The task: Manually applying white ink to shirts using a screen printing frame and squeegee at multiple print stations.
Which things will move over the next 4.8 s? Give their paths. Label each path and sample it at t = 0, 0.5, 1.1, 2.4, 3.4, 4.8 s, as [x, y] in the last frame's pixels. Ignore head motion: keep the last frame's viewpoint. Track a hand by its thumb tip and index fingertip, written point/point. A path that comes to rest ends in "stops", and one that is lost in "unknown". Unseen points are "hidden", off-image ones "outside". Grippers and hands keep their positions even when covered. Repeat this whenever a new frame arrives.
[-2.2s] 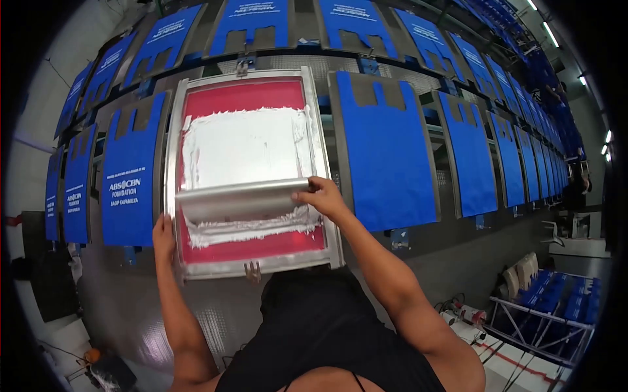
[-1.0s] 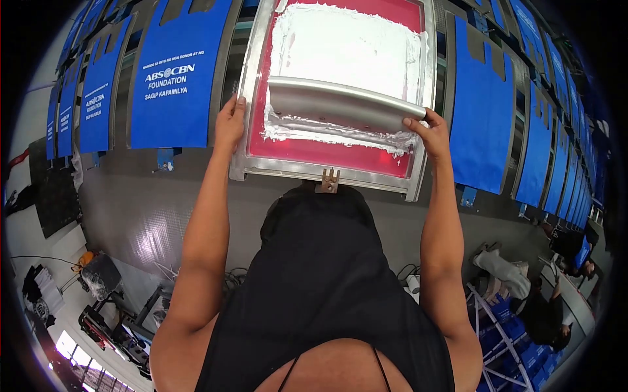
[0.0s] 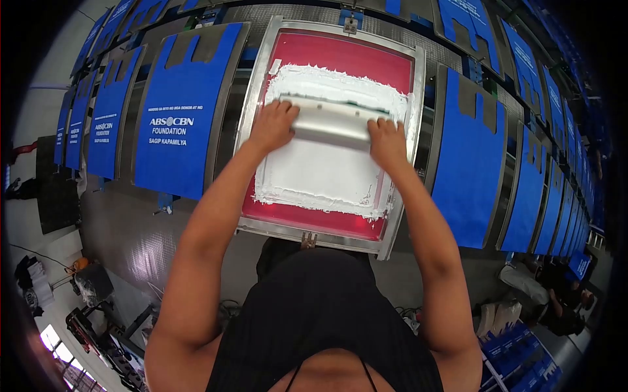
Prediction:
aluminum screen printing frame with red mesh: [329, 135] [329, 135] [329, 135] [329, 135] [328, 138] [427, 158]
metal-handled squeegee: [332, 120] [324, 216] [335, 120] [337, 88] [330, 118] [425, 200]
left hand: [288, 126]/[294, 113] [277, 219]/[281, 207] [292, 125]/[289, 109] [301, 89]/[297, 78] [319, 250]/[312, 263] [332, 182]/[321, 169]
right hand: [379, 135]/[373, 127] [372, 235]/[367, 222] [388, 143]/[382, 128] [385, 106]/[379, 97] [368, 132]/[355, 113] [464, 218]/[467, 206]

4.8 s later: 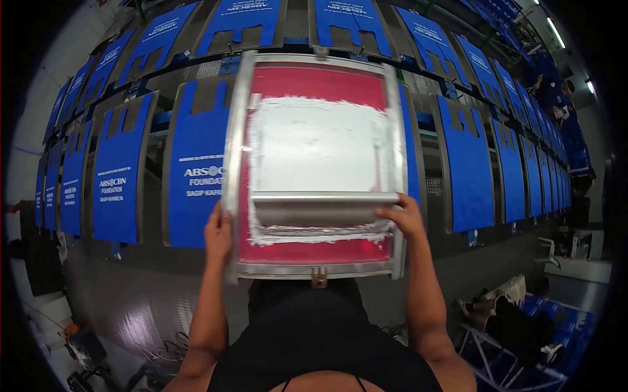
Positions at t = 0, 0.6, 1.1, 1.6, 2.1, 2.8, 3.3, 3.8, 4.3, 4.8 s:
aluminum screen printing frame with red mesh: [316, 165] [370, 173] [367, 180] [370, 168] stops
metal-handled squeegee: [324, 207] [379, 191] [376, 199] [376, 233] [371, 149] [413, 178] [386, 165] [382, 214] [383, 245] [373, 143]
left hand: [227, 211]/[222, 203] [293, 202]/[284, 194] [294, 206]/[283, 200] [350, 239]/[342, 212] [333, 157]/[336, 143] [407, 135]/[416, 136] [349, 135]/[356, 130] [339, 225]/[342, 211] [345, 260]/[349, 251] [341, 146]/[337, 136]
right hand: [376, 212]/[379, 199] [424, 196]/[422, 188] [420, 202]/[418, 193] [425, 234]/[423, 223] [407, 155]/[403, 150] [408, 225]/[417, 214] [416, 198]/[417, 187] [425, 216]/[420, 207] [418, 249]/[415, 241] [410, 151]/[404, 141]

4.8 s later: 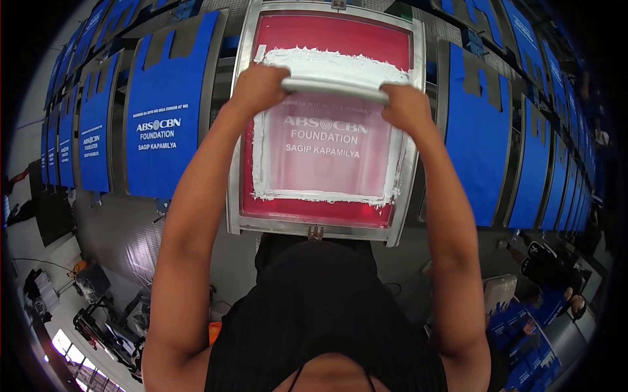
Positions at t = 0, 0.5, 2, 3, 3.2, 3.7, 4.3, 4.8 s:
aluminum screen printing frame with red mesh: [327, 120] [327, 120] [325, 123] [321, 124] [332, 123] [398, 134] [461, 157] [456, 161]
metal-handled squeegee: [334, 90] [328, 122] [323, 57] [315, 191] [326, 169] [402, 181] [466, 189] [465, 183]
left hand: [286, 92]/[285, 80] [277, 126]/[281, 116] [318, 242]/[315, 251] [314, 235]/[302, 246] [249, 196]/[245, 191] [284, 176]/[272, 162] [398, 183]/[384, 170] [399, 173]/[385, 161]
right hand: [389, 106]/[383, 92] [381, 138]/[375, 126] [368, 64]/[355, 50] [371, 207]/[379, 188] [376, 181]/[386, 167] [449, 199]/[451, 186] [497, 203]/[498, 192] [495, 198]/[496, 188]

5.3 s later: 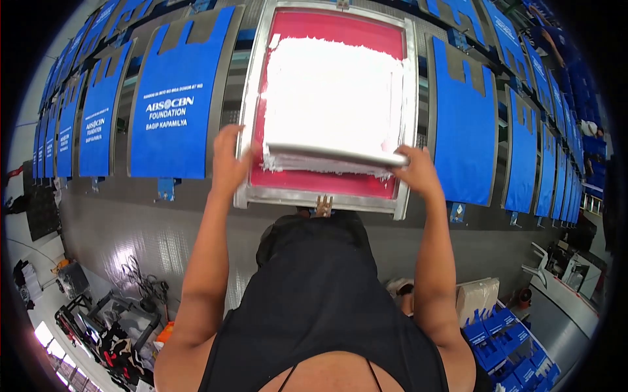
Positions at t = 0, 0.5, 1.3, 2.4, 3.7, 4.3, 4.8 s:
metal-handled squeegee: [334, 158] [337, 76] [331, 192] [336, 63] [320, 42] [330, 172] [331, 153]
left hand: [256, 144]/[243, 123] [289, 79]/[295, 65] [284, 197]/[290, 185] [299, 69]/[292, 61] [323, 222]/[319, 230] [331, 217]/[324, 233] [322, 208]/[317, 222]
right hand: [396, 170]/[398, 155] [391, 93]/[386, 82] [376, 204]/[371, 191] [383, 76]/[379, 71] [371, 46]/[359, 37] [367, 182]/[355, 169] [385, 167]/[393, 153]

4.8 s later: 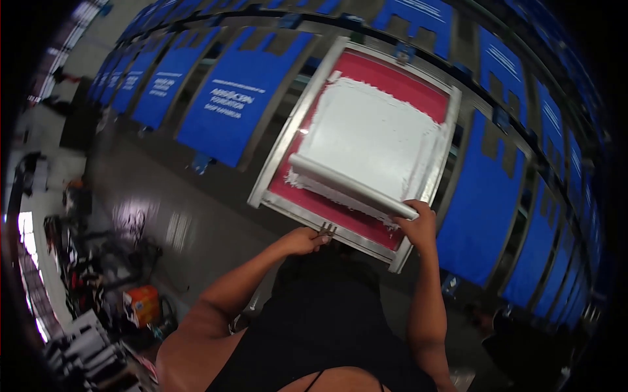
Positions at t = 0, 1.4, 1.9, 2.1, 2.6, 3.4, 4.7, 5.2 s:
metal-handled squeegee: [351, 189] [369, 174] [369, 179] [371, 182] [371, 170] [350, 210] [384, 124] [378, 150]
left hand: [326, 235]/[318, 247] [293, 149]/[291, 144] [298, 151]/[297, 147] [303, 152]/[298, 146] [334, 154]/[333, 147] [312, 202]/[318, 194] [357, 115]/[358, 109] [343, 140]/[346, 135]
right hand: [393, 216]/[405, 207] [407, 199]/[416, 195] [405, 203]/[412, 196] [406, 204]/[413, 198] [411, 201]/[407, 188] [384, 235]/[385, 227] [416, 147]/[413, 136] [409, 175]/[407, 163]

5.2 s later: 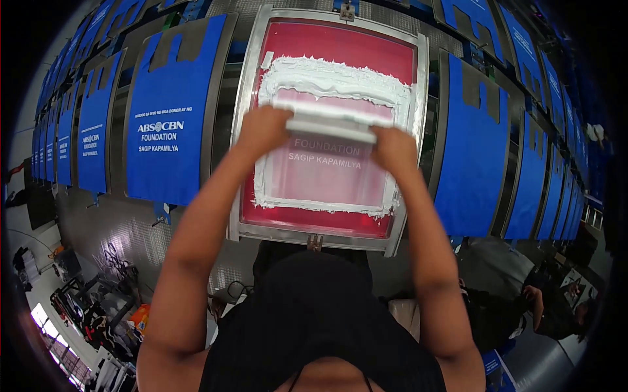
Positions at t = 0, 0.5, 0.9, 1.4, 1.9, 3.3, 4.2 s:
aluminum screen printing frame with red mesh: [331, 129] [331, 129] [322, 136] [325, 137] [330, 131] [470, 175] [474, 178]
metal-handled squeegee: [332, 127] [329, 61] [322, 64] [322, 227] [316, 189] [462, 189] [446, 216]
left hand: [283, 130]/[285, 122] [299, 182]/[290, 180] [318, 253]/[316, 260] [321, 246]/[318, 259] [289, 235]/[284, 241] [398, 183]/[384, 171] [430, 215]/[425, 193]
right hand: [379, 147]/[373, 132] [393, 74]/[380, 62] [364, 73]/[350, 59] [351, 238]/[341, 227] [363, 201]/[373, 188] [493, 203]/[492, 194] [483, 227]/[486, 217]

